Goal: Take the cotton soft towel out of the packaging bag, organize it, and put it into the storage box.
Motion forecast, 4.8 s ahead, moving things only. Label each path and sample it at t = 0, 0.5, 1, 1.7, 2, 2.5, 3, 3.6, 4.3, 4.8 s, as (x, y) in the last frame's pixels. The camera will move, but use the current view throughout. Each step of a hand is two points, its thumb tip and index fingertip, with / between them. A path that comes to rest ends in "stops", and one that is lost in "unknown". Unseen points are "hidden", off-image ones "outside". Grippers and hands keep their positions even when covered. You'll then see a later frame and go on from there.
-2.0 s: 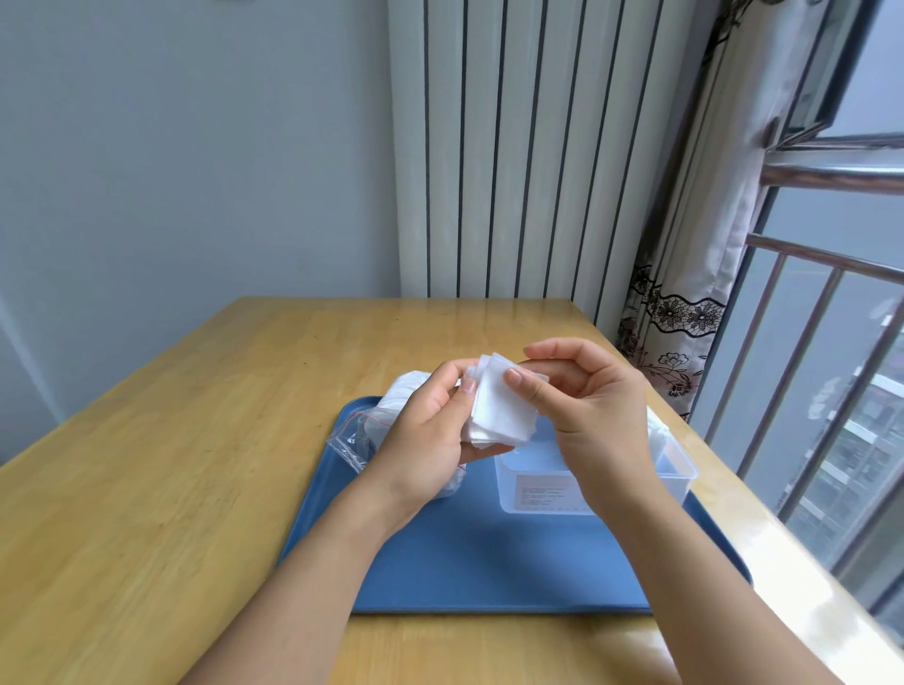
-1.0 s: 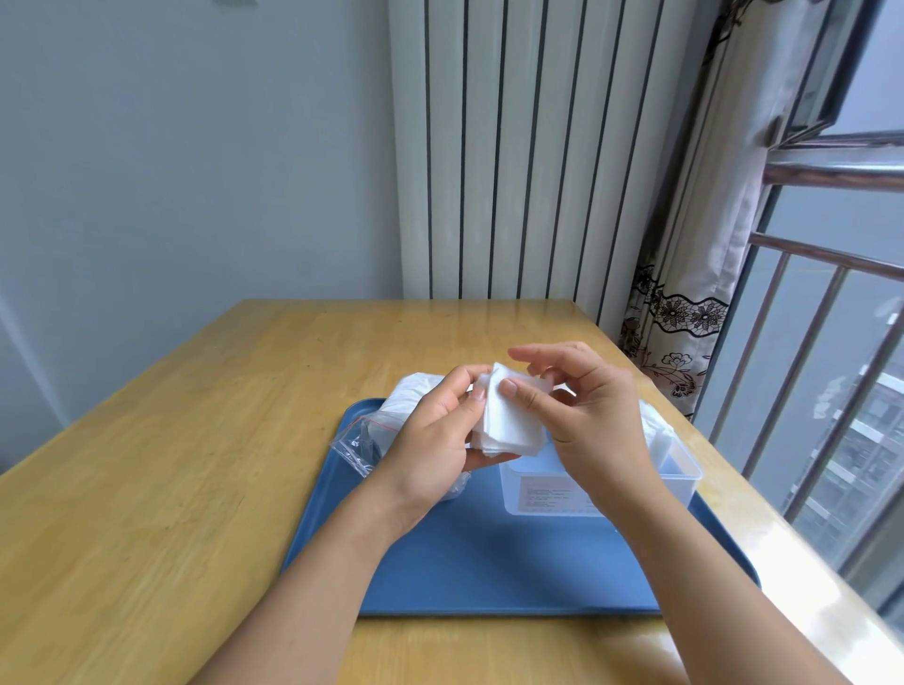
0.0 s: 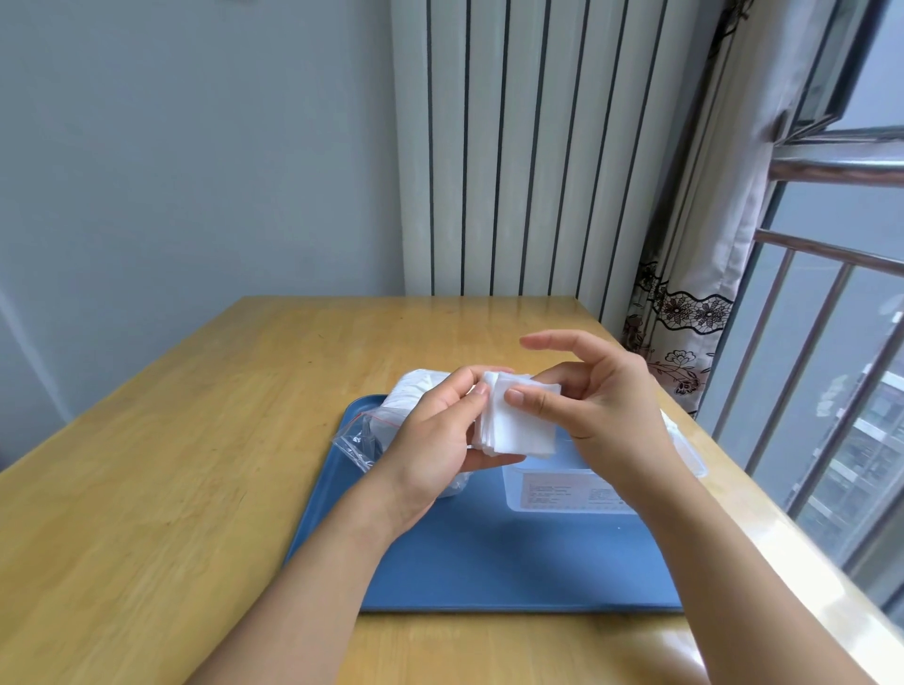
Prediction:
stack of white cotton pads: (517, 415) (518, 410) (513, 413) (580, 386) (577, 433) (578, 435) (578, 438) hidden hidden hidden
clear zip bag of cotton pads: (393, 421) (393, 421) (393, 421) (393, 421) (393, 421) (393, 421) (393, 421) (393, 421) (432, 427) (443, 425)
left hand: (485, 384)/(525, 383) (512, 412)/(525, 381) (525, 398)/(507, 343) (558, 443)/(543, 410) (552, 477)/(533, 484) (554, 479)/(536, 487) (554, 479)/(537, 487) (557, 484)/(540, 493) (417, 416)/(413, 415) (430, 413)/(426, 415)
right hand: (508, 395)/(523, 348) (508, 383)/(514, 354) (503, 370)/(498, 334) (593, 372)/(610, 399) (590, 422)/(612, 427) (553, 421)/(599, 392) (600, 401)/(593, 388) (545, 423)/(568, 439) (442, 459)/(440, 456) (491, 451)/(463, 405)

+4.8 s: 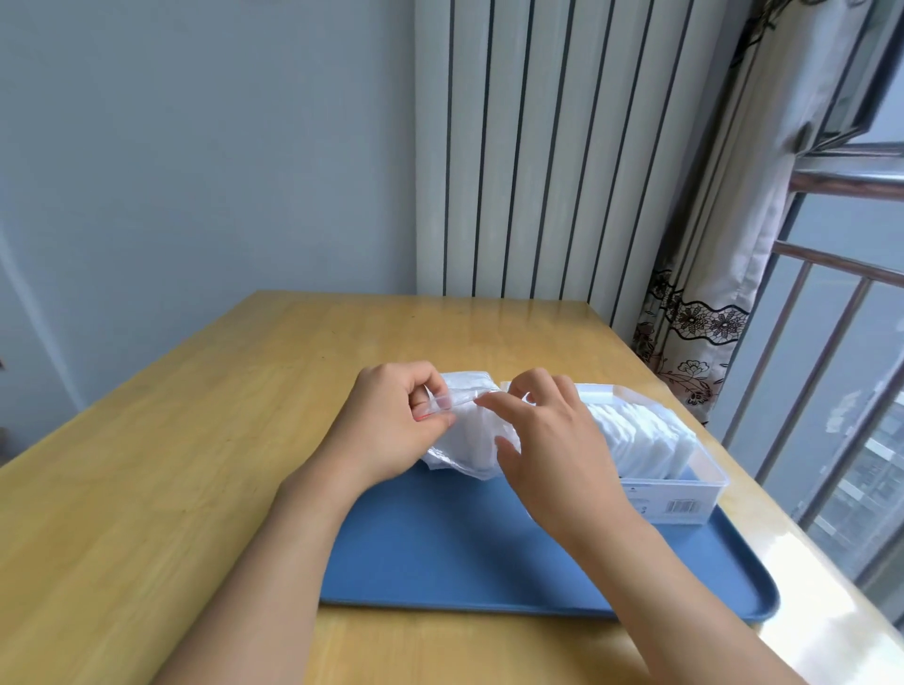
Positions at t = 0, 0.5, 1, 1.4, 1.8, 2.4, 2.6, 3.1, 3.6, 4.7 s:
stack of white cotton pads: hidden hidden (476, 445) (476, 405) (520, 385) (500, 396) (496, 396) (531, 373) (524, 395) (599, 373)
clear zip bag of cotton pads: (462, 424) (468, 425) (461, 424) (456, 442) (486, 466) stops
left hand: (446, 412)/(442, 414) (465, 405)/(454, 409) (446, 423)/(440, 405) (420, 426)/(426, 401) (516, 376)/(485, 315) (504, 405)/(487, 333) (506, 403)/(484, 346) (509, 389)/(516, 356) (498, 390)/(526, 361) (558, 424)/(553, 368)
right hand: (505, 452)/(479, 406) (489, 449)/(495, 417) (499, 447)/(475, 419) (475, 431)/(488, 407) (508, 400)/(511, 345) (513, 368)/(530, 339) (512, 385)/(526, 368) (574, 346)/(568, 343) (538, 372)/(539, 371) (616, 365)/(628, 391)

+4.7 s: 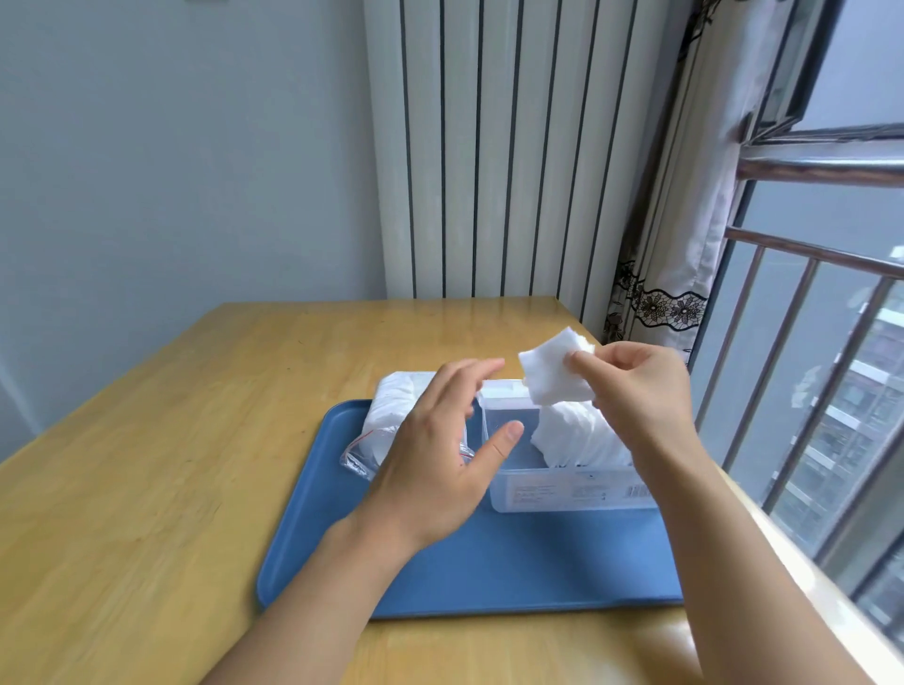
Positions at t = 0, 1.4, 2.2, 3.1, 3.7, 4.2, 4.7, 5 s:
stack of white cotton pads: hidden hidden hidden hidden hidden (421, 429) (459, 391) (460, 386)
clear zip bag of cotton pads: (391, 419) (411, 423) (423, 421) (421, 437) (417, 433) (399, 426) (438, 469) (438, 469)
left hand: (514, 421)/(508, 366) (374, 449)/(385, 411) (414, 408)/(413, 387) (418, 420)/(421, 417) (404, 411)/(408, 421) (364, 404)/(373, 408) (452, 391)/(438, 326) (478, 377)/(443, 317)
right hand: (571, 358)/(585, 384) (431, 466)/(421, 456) (430, 453)/(435, 415) (418, 457)/(404, 417) (425, 460)/(413, 416) (414, 440)/(418, 416) (464, 403)/(448, 363) (476, 407)/(453, 324)

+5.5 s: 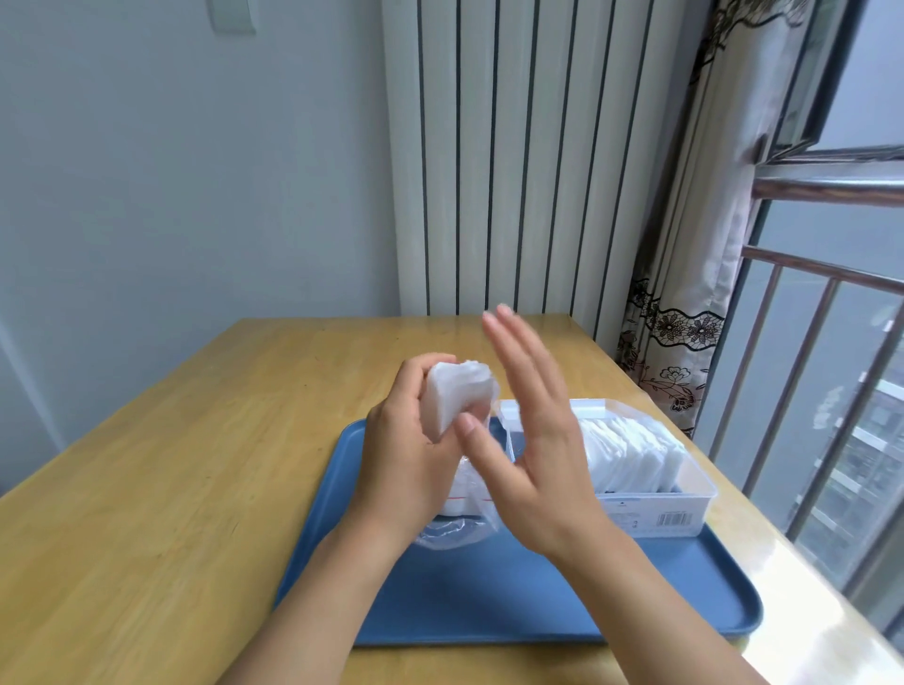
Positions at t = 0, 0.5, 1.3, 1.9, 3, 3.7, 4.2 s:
stack of white cotton pads: (458, 397) (461, 405) (468, 416) (469, 428) (483, 427) (490, 434) (534, 408)
left hand: (479, 401)/(463, 367) (490, 424)/(483, 399) (451, 391)/(490, 386) (475, 401)/(496, 402) (493, 404)/(493, 377) (513, 459)/(475, 368) (546, 508)/(536, 476)
right hand: (462, 411)/(480, 325) (483, 419)/(467, 368) (475, 415)/(477, 413) (477, 417)/(475, 421) (510, 371)/(496, 325) (483, 442)/(482, 413) (542, 401)/(543, 414)

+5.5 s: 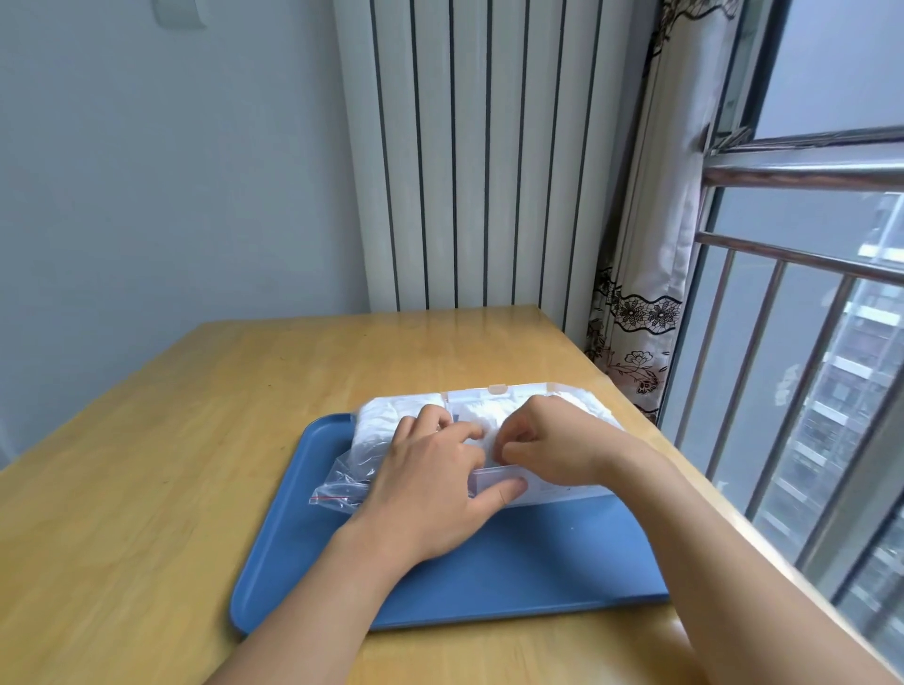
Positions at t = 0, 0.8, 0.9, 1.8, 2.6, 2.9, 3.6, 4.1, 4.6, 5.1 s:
stack of white cotton pads: hidden hidden hidden (425, 461) (444, 401) (443, 394) (426, 381) (433, 385) (437, 400) (444, 405)
clear zip bag of cotton pads: (371, 448) (401, 446) (399, 444) (402, 437) (393, 447) (416, 469) stops
clear plastic storage box: (551, 459) (531, 450) stops
left hand: (526, 480)/(476, 487) (381, 407)/(379, 439) (379, 402)/(374, 426) (404, 459)/(389, 374) (408, 441)/(384, 342) (459, 394)/(455, 354) (455, 387)/(435, 355) (455, 395)/(448, 349) (412, 381)/(451, 372) (408, 385)/(442, 374)
right hand: (514, 449)/(521, 461) (434, 460)/(425, 451) (428, 470)/(420, 457) (429, 472)/(425, 433) (439, 419)/(450, 389) (441, 420)/(453, 325) (450, 387)/(475, 338) (434, 406)/(445, 367) (448, 408)/(465, 401) (449, 403)/(455, 392)

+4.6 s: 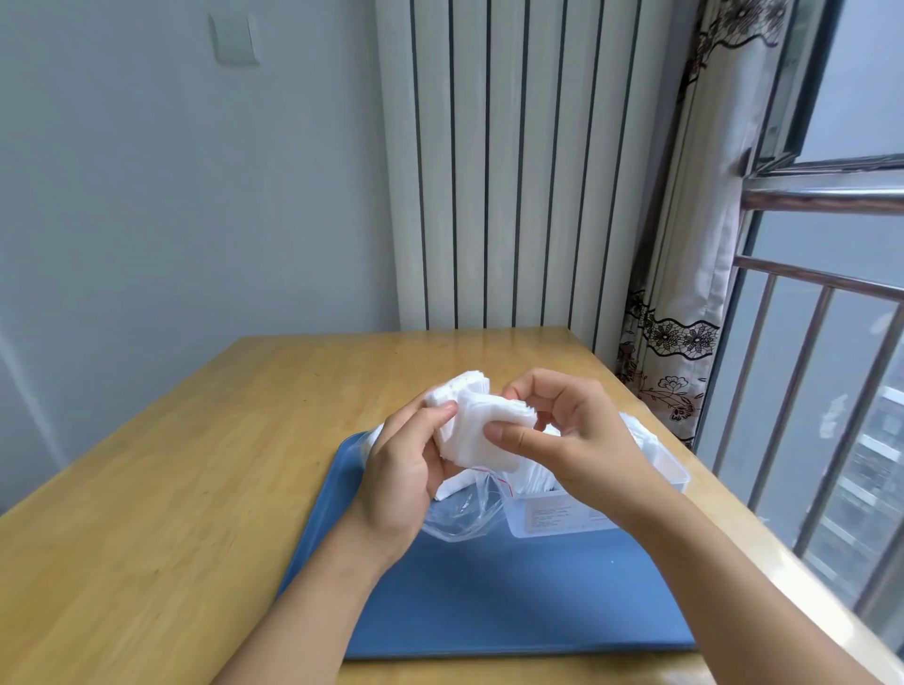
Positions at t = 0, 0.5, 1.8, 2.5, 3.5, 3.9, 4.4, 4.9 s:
stack of white cotton pads: (477, 422) (484, 428) (528, 453) hidden hidden hidden hidden hidden
clear zip bag of cotton pads: (458, 491) (458, 491) (458, 491) (458, 491) (458, 491) (458, 491) (405, 489) (395, 501)
clear plastic storage box: (568, 494) (568, 494) (568, 494) (588, 479) (579, 473) stops
left hand: (453, 403)/(492, 395) (448, 407)/(480, 396) (520, 438)/(514, 390) (533, 495)/(530, 506) (481, 418)/(475, 395) (423, 379)/(384, 368) (395, 434)/(391, 446) (393, 439)/(389, 456)
right hand: (489, 431)/(506, 425) (490, 427)/(495, 416) (495, 431)/(516, 456) (613, 445)/(667, 435) (634, 397)/(621, 351) (458, 503)/(443, 498) (428, 519)/(434, 484) (415, 521)/(412, 497)

